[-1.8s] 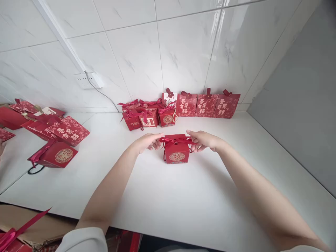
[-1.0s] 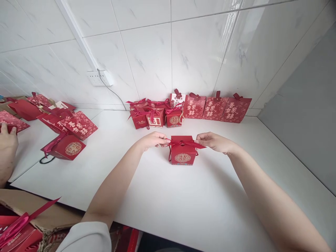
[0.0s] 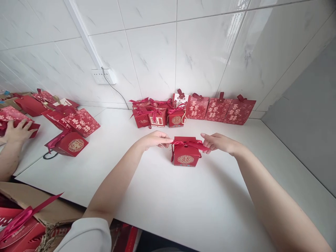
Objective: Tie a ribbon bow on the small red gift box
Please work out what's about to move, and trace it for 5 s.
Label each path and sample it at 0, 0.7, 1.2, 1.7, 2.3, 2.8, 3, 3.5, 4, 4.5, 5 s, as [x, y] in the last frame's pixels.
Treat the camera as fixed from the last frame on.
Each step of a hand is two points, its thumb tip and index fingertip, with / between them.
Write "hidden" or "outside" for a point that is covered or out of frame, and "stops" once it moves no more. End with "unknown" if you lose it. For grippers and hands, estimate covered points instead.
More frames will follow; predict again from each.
left hand: [175, 141]/[172, 145] [174, 141]/[171, 144] [175, 136]/[172, 141] [176, 139]/[172, 143] [176, 141]/[169, 144] [173, 138]/[174, 133] [180, 137]/[183, 135] [185, 146]/[185, 146] [183, 146]/[184, 147] [183, 146]/[183, 148] [175, 132]/[168, 143]
right hand: [199, 133]/[205, 148] [198, 144]/[206, 150] [197, 138]/[200, 152] [199, 141]/[206, 148] [199, 144]/[207, 150] [206, 143]/[206, 146] [212, 132]/[211, 134] [197, 142]/[195, 145] [194, 143]/[196, 148] [197, 148]/[198, 154] [200, 137]/[205, 156]

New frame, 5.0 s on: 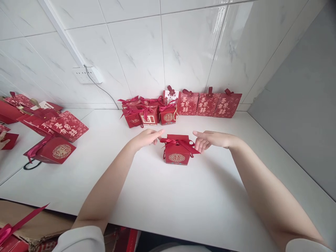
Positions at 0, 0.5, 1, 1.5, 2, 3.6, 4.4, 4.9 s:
small red gift box with ribbon bow: [177, 150] [178, 150] [180, 151] [178, 145] [178, 143] [171, 135] stops
left hand: [166, 130]/[160, 141] [166, 138]/[162, 143] [167, 139]/[164, 142] [161, 141]/[167, 129] [170, 152]/[167, 136] [163, 134]/[166, 127] [160, 133]/[175, 133] [165, 138]/[166, 127]
right hand: [191, 133]/[197, 151] [194, 143]/[194, 144] [198, 145]/[195, 146] [197, 151]/[192, 153] [190, 146]/[190, 141] unknown

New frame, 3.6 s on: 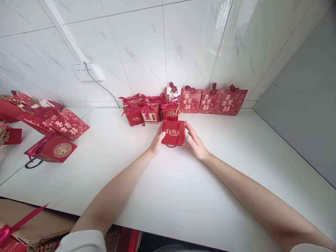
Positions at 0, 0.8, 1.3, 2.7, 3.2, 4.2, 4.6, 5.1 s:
small red gift box with ribbon bow: [173, 133] [175, 132] [175, 134] [182, 132] [184, 129] [180, 132] stops
left hand: [165, 131]/[168, 124] [162, 131]/[177, 130] [167, 136]/[168, 124] [172, 138]/[165, 123] [169, 137]/[168, 123] [175, 147]/[165, 122] [176, 145]/[161, 120] [178, 148]/[161, 121]

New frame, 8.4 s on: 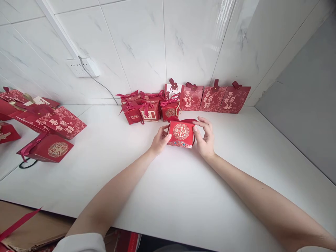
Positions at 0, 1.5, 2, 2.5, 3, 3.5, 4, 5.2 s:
left hand: [170, 134]/[169, 127] [167, 138]/[168, 135] [169, 137]/[170, 135] [176, 137]/[178, 131] [175, 134]/[177, 134] [166, 133]/[167, 130] [166, 133]/[167, 131] [175, 139]/[162, 116]
right hand: [196, 128]/[194, 124] [185, 136]/[183, 134] [185, 135]/[183, 134] [182, 134]/[180, 131] [181, 134]/[180, 133] [188, 132]/[186, 130] [188, 131]/[186, 130] [188, 134]/[188, 113]

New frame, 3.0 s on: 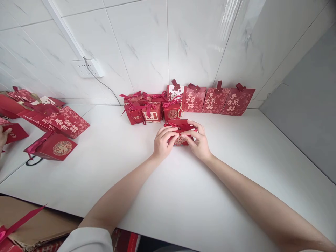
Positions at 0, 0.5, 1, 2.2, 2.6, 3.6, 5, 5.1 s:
small red gift box with ribbon bow: [179, 133] [178, 132] [178, 131] [182, 133] [184, 142] [180, 142] stops
left hand: [177, 136]/[179, 135] [167, 134]/[169, 132] [168, 134]/[169, 132] [177, 141]/[164, 117] [178, 149]/[176, 126] [168, 138]/[172, 124] [166, 133]/[165, 141] [166, 134]/[165, 142]
right hand: [183, 135]/[181, 135] [190, 134]/[188, 132] [190, 133]/[188, 132] [190, 136]/[191, 115] [194, 145]/[189, 121] [193, 144]/[187, 125] [189, 135]/[193, 144] [189, 136]/[193, 145]

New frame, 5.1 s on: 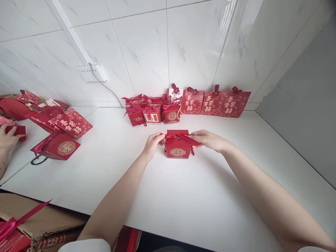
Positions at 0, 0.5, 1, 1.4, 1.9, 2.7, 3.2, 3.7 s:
small red gift box with ribbon bow: [178, 144] [178, 146] [179, 145] [180, 146] [179, 145] [177, 138] [178, 135] [174, 132]
left hand: [165, 135]/[164, 142] [169, 135]/[165, 142] [169, 136]/[165, 144] [169, 136]/[166, 143] [165, 132]/[166, 137] [173, 147]/[171, 130] [170, 136]/[168, 128] [165, 131]/[167, 128]
right hand: [187, 136]/[191, 144] [188, 136]/[188, 143] [189, 136]/[192, 143] [189, 136]/[194, 143] [194, 132]/[194, 139] [184, 151]/[187, 121] [188, 131]/[189, 121] unknown

